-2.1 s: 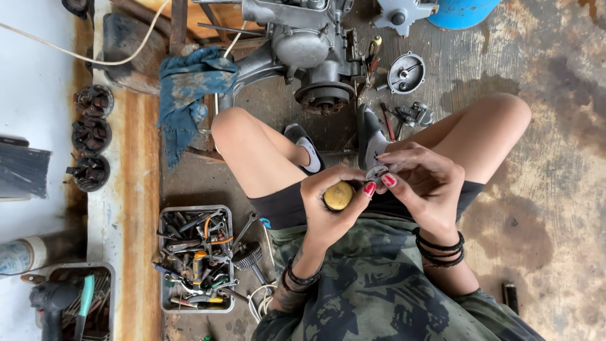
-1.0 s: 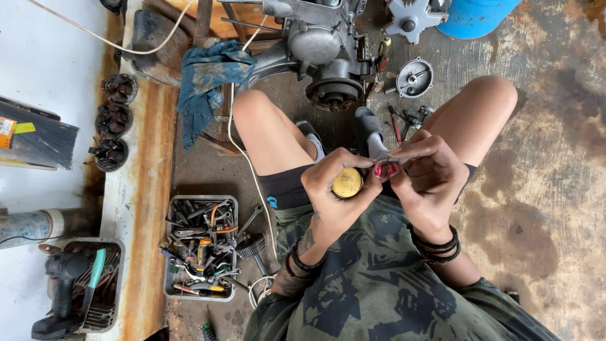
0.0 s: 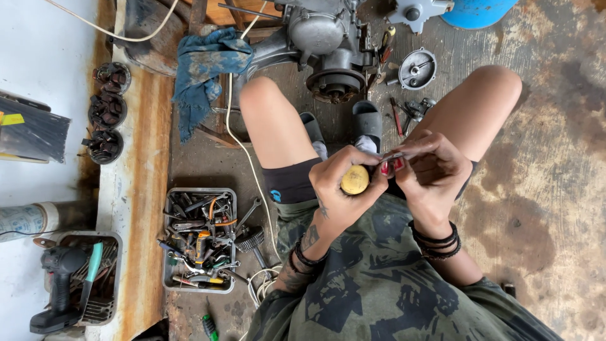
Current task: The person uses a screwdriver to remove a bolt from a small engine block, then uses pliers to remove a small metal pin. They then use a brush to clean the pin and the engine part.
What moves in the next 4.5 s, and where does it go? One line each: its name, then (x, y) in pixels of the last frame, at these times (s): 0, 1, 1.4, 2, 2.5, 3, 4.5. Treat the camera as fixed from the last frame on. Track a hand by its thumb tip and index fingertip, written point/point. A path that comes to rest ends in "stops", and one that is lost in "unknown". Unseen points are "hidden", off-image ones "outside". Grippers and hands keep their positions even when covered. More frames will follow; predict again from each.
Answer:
small bottle with yellow cap: (354, 180) (344, 167) (345, 165) (348, 166) (350, 170) (343, 167) (337, 166)
small round metal washer: (392, 158) (380, 150) (383, 149) (385, 151) (392, 163) (387, 158) (359, 143)
left hand: (388, 163)/(379, 165) (372, 150)/(374, 141) (375, 148)/(375, 140) (377, 148)/(379, 141) (389, 168)/(386, 160) (382, 163)/(379, 157) (351, 144)/(353, 150)
right hand: (393, 156)/(399, 153) (385, 152)/(386, 140) (387, 152)/(394, 137) (389, 154)/(394, 148) (405, 161)/(401, 164) (400, 154)/(393, 158) (356, 192)/(358, 154)

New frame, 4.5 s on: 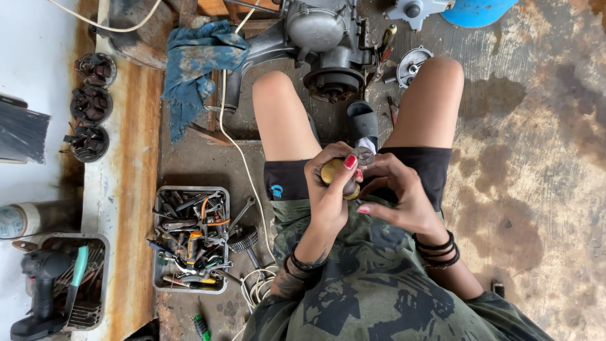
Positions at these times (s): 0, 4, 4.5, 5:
small round metal washer: (364, 155) (283, 138) (282, 138) (290, 131)
left hand: (355, 156)/(357, 161) (281, 139)/(279, 139) (280, 138)/(279, 138) (291, 133)/(289, 127)

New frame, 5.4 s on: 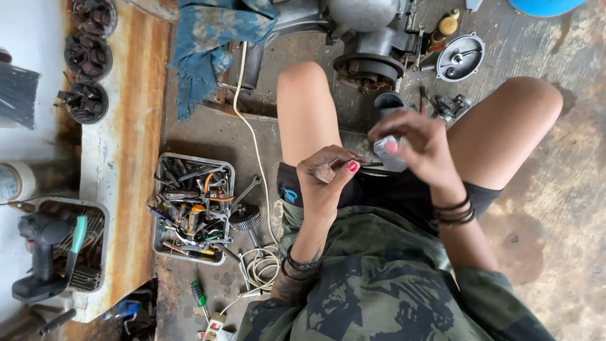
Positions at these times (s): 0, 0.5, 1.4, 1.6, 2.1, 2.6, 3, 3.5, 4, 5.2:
small round metal washer: (358, 161) (391, 170) (346, 162) (359, 141) (421, 93) (462, 70) (423, 103) (163, 135) (377, 211) (454, 248)
red-handled wire brush: (423, 99) (423, 99) (423, 99) (423, 99) (423, 99) (418, 108) (441, 92) outside (438, 192) (520, 232)
left hand: (359, 160)/(356, 157) (390, 174)/(386, 161) (346, 157)/(341, 165) (360, 144)/(347, 141) (428, 99)/(420, 89) (470, 74)/(462, 67) (435, 113)/(426, 96) (169, 140)/(144, 126) (379, 235)/(375, 188) (452, 266)/(442, 256)
right hand: (382, 143)/(379, 129) (393, 169)/(393, 152) (399, 111)/(398, 114) (391, 120)/(392, 121) (417, 122)/(419, 109) (413, 117)/(414, 116) (457, 81)/(451, 85) (592, 107)/(591, 103) (453, 215)/(442, 211) (467, 251)/(451, 245)

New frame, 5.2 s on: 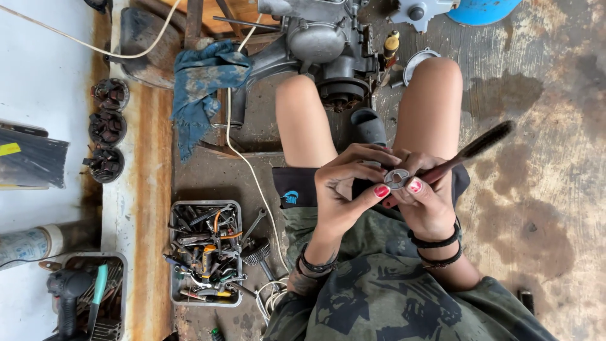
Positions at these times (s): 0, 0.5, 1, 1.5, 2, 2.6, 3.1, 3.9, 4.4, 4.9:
small round metal washer: (397, 179) (398, 177) (361, 162) (354, 165) (379, 166) (441, 174) (462, 163) (410, 169) (401, 179) (392, 177)
red-handled wire brush: (456, 161) (463, 178) (430, 164) (420, 148) (488, 142) (486, 170) (522, 155) (467, 154) (455, 165) (444, 175)
left hand: (391, 187)/(386, 185) (392, 181)/(392, 174) (359, 166)/(355, 161) (352, 168)/(348, 162) (379, 171)/(371, 160) (325, 159)/(332, 147) (311, 152)/(316, 142) (334, 179)/(334, 165) (392, 181)/(392, 177) (384, 175)/(390, 168)
right hand: (409, 180)/(402, 185) (405, 183)/(404, 181) (428, 183)/(433, 166) (408, 157)/(408, 141) (466, 146)/(461, 137) (443, 173)/(446, 173) (472, 160)/(466, 171) (416, 169)/(420, 168) (405, 178)/(404, 178) (396, 181)/(405, 180)

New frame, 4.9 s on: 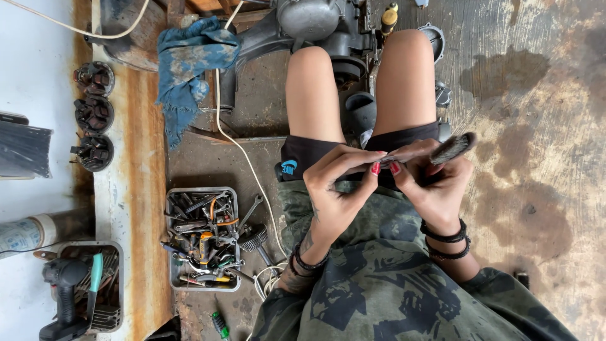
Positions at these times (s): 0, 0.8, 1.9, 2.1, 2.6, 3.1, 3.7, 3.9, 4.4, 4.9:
red-handled wire brush: (443, 158) (435, 159) (425, 165) (429, 163) (436, 152) (436, 157) (431, 151) (432, 154) (447, 157) (437, 167)
left hand: (377, 158)/(383, 150) (376, 164)/(383, 155) (373, 165)/(380, 159) (376, 167)/(382, 161) (371, 166)/(378, 159) (363, 168)/(370, 162) (372, 167)/(377, 156) stops
right hand: (391, 165)/(400, 164) (388, 164)/(399, 167) (379, 164)/(386, 162) (385, 164)/(394, 167) (403, 156)/(409, 156) (400, 165)/(401, 168) (387, 159)/(398, 157) (391, 160)/(399, 159) (396, 165)/(406, 166) (390, 164)/(397, 157)

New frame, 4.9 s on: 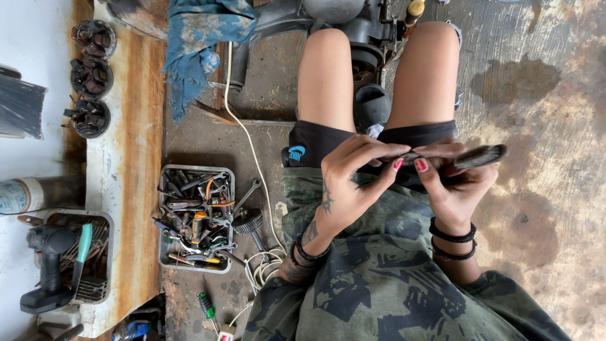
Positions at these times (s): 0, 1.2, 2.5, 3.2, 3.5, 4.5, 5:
small round metal washer: (409, 156) (415, 165) (374, 161) (389, 176) (392, 178) (374, 176) (378, 182)
red-handled wire brush: (462, 164) (477, 155) (416, 175) (422, 188) (425, 187) (416, 187) (427, 189)
left hand: (401, 157)/(406, 146) (406, 166)/(405, 162) (385, 176)/(376, 145) (400, 190)/(392, 164) (403, 193)/(395, 167) (387, 192)/(376, 163) (387, 200)/(380, 170)
right hand: (413, 156)/(420, 150) (424, 163)/(434, 152) (413, 176)/(412, 167) (419, 186)/(417, 178) (418, 187)/(416, 178) (409, 187)/(407, 179) (418, 195)/(415, 177)

